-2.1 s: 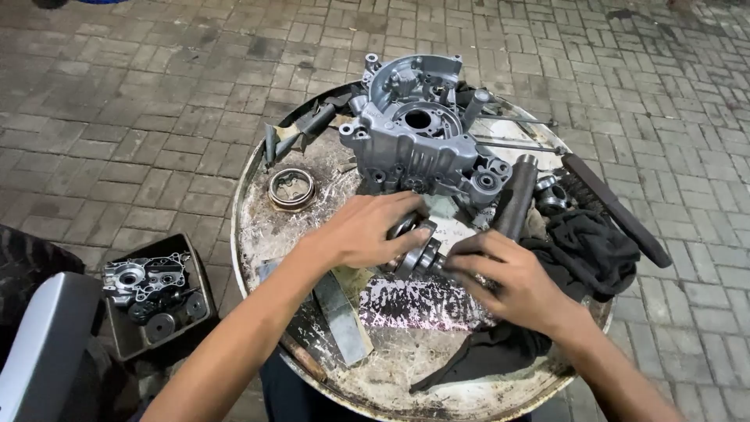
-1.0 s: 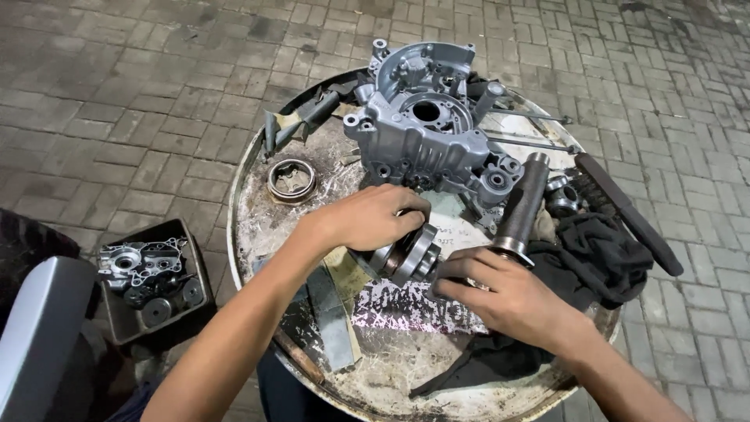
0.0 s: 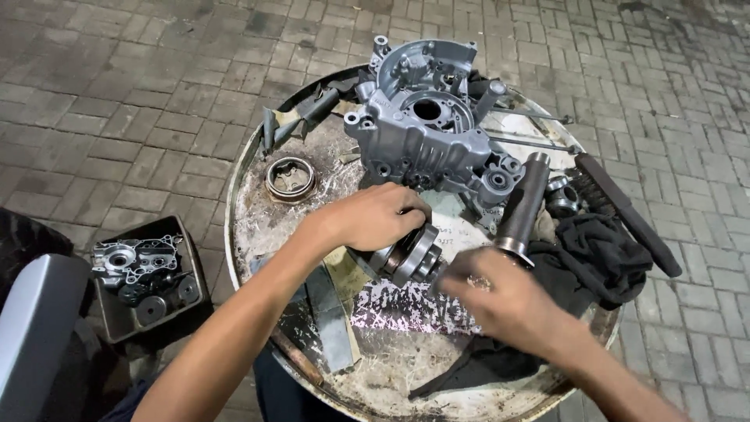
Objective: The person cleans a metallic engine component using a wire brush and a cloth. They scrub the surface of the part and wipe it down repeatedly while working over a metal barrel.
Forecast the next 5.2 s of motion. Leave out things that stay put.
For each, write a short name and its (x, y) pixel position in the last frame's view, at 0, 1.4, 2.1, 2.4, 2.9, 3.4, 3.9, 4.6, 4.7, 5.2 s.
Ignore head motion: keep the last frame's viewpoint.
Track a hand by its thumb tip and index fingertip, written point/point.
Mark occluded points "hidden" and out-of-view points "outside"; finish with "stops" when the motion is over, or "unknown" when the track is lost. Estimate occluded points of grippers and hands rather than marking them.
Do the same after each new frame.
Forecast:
small dark piece of sandpaper: (446, 278) (467, 246) (466, 247) (462, 254) (464, 254) (472, 241) (451, 264) (455, 264) (464, 248) (460, 251)
right hand: (463, 289)/(442, 284) (470, 269)/(445, 261) (467, 264)/(444, 261) (469, 278)/(441, 271) (469, 274)/(447, 269) (473, 260)/(451, 253) (460, 280)/(440, 277) (462, 278)/(441, 273) (464, 266)/(441, 260) (468, 269)/(442, 265)

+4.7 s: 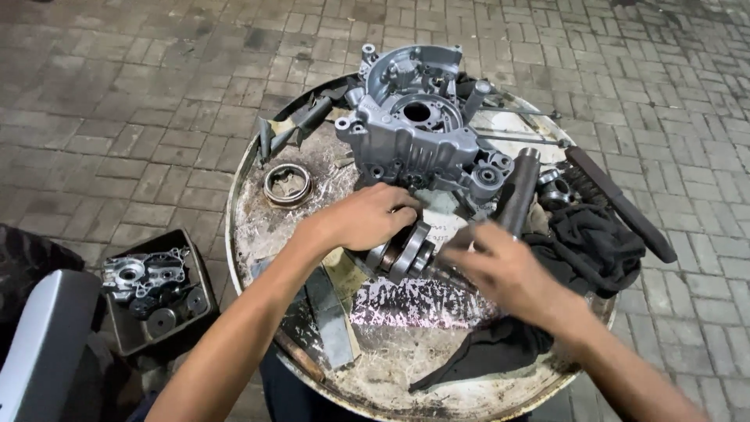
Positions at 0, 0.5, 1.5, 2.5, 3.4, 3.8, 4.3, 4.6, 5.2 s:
small dark piece of sandpaper: (457, 243) (453, 245) (456, 245) (479, 224) (456, 254) (445, 267) (442, 271) (440, 275) (462, 240)
right hand: (458, 260)/(435, 255) (462, 263)/(436, 260) (464, 261)/(438, 257) (483, 229)/(470, 223) (455, 257)/(442, 227) (466, 270)/(447, 277) (466, 273)/(444, 274) (462, 277)/(436, 280) (470, 252)/(447, 251)

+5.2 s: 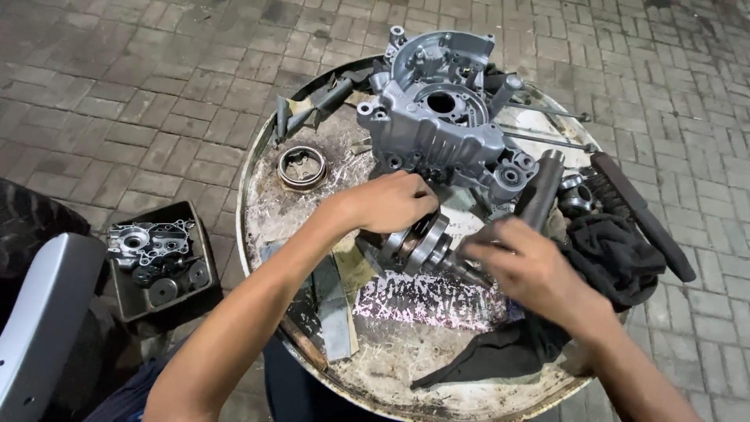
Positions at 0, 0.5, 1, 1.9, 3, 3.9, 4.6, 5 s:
small dark piece of sandpaper: (478, 240) (475, 238) (462, 257) (462, 263) (511, 218) (468, 252) (488, 242) (455, 275)
left hand: (430, 202)/(426, 209) (434, 203)/(427, 208) (432, 204)/(428, 211) (443, 209)/(431, 216) (441, 207)/(431, 216) (429, 216)/(446, 203) (445, 212)/(450, 208) (437, 210)/(446, 206)
right hand: (485, 254)/(461, 250) (487, 251)/(460, 251) (478, 269)/(449, 267) (477, 271)/(447, 273) (519, 213)/(500, 206) (469, 263)/(457, 262) (491, 258)/(469, 253) (469, 284)/(446, 281)

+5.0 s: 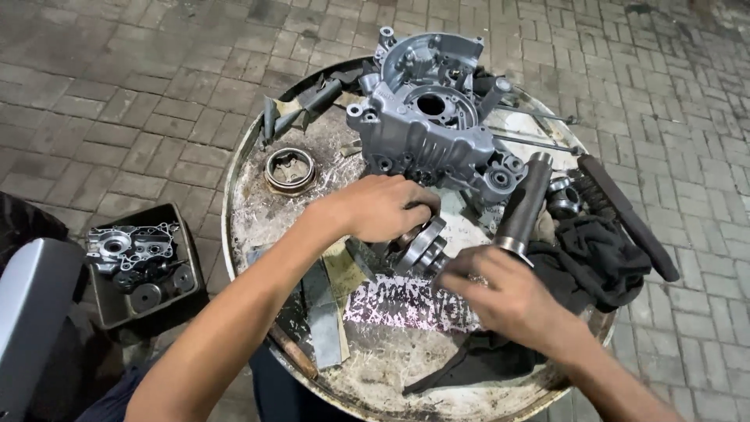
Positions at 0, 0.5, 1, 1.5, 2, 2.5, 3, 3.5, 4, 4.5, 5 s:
small dark piece of sandpaper: (448, 274) (446, 271) (450, 263) (457, 257) (461, 257) (465, 250) (470, 240) (471, 239) (478, 236) (456, 274) (451, 271)
right hand: (461, 284)/(439, 281) (458, 283)/(435, 282) (460, 278)/(441, 274) (462, 276)/(443, 271) (458, 267)/(451, 269) (467, 259)/(453, 255) (468, 257)/(452, 254) (465, 257)/(449, 253) (476, 251)/(462, 246) (447, 297)/(443, 274) (435, 296)/(436, 280)

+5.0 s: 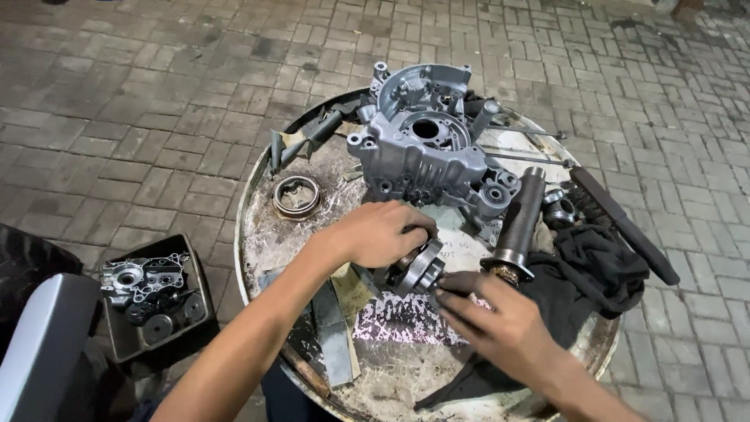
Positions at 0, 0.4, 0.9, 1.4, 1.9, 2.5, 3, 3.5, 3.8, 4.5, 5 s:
small dark piece of sandpaper: (455, 290) (456, 281) (458, 275) (465, 269) (466, 281) (460, 287) (454, 291) (458, 291) (453, 289) (468, 284) (466, 279)
left hand: (429, 230)/(436, 224) (429, 229)/(436, 223) (428, 230)/(437, 224) (429, 235)/(437, 234) (428, 235)/(439, 233) (421, 242)/(431, 240) (422, 242)/(432, 238) (420, 244)/(432, 239) (418, 245)/(429, 241) (421, 241)/(432, 235) (411, 247)/(424, 236)
right hand: (441, 314)/(440, 298) (450, 295)/(452, 286) (453, 292)/(453, 283) (463, 280)/(463, 278) (456, 293)/(457, 260) (449, 299)/(438, 289) (457, 277)/(442, 286) (443, 307)/(438, 297) (454, 283)/(445, 301) (456, 283)/(453, 282) (459, 278)/(456, 276)

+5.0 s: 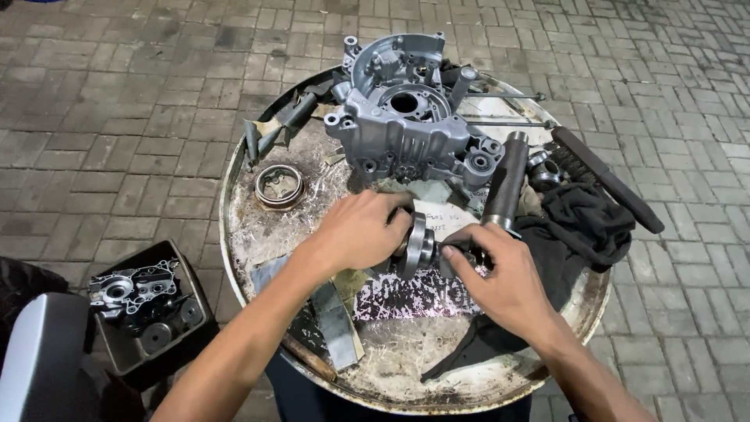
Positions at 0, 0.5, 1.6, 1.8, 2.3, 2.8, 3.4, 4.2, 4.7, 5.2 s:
small dark piece of sandpaper: (458, 250) (458, 245) (457, 244) (458, 238) (482, 253) (463, 254) (461, 250) (465, 252) (462, 254) (462, 261)
right hand: (451, 249)/(448, 248) (449, 247)/(440, 242) (450, 248)/(442, 244) (446, 240)/(441, 231) (472, 250)/(465, 242) (449, 253)/(451, 248) (447, 253)/(448, 244) (450, 249)/(450, 244) (448, 255)/(451, 248) (446, 265)/(452, 257)

